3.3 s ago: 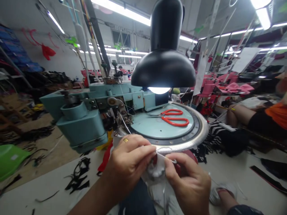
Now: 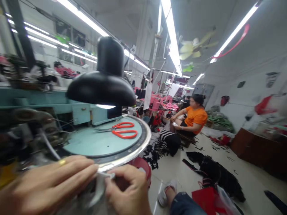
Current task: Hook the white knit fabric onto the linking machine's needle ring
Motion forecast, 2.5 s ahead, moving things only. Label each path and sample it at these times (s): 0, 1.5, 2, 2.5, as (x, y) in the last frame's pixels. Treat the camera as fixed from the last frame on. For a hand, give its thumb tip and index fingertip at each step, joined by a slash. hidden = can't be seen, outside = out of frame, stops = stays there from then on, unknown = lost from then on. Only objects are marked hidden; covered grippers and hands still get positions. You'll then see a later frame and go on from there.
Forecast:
white knit fabric piece: (96, 190) (97, 205) (101, 199) (100, 206)
right hand: (108, 183)/(106, 177) (121, 176)/(118, 176) stops

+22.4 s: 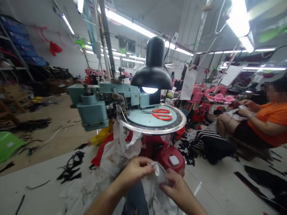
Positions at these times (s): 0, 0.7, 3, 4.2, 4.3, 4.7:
small white knit fabric piece: (157, 175) (173, 191) hidden outside stops
long white knit fabric strip: (117, 146) (117, 146) (114, 140) (112, 146) (111, 146) (117, 146)
left hand: (158, 168)/(156, 171) (162, 183)/(164, 172) (110, 154)/(115, 159) (106, 138)/(111, 138) (107, 137)/(111, 138) (110, 141)/(112, 132)
right hand: (158, 184)/(161, 188) (169, 189)/(168, 173) unknown

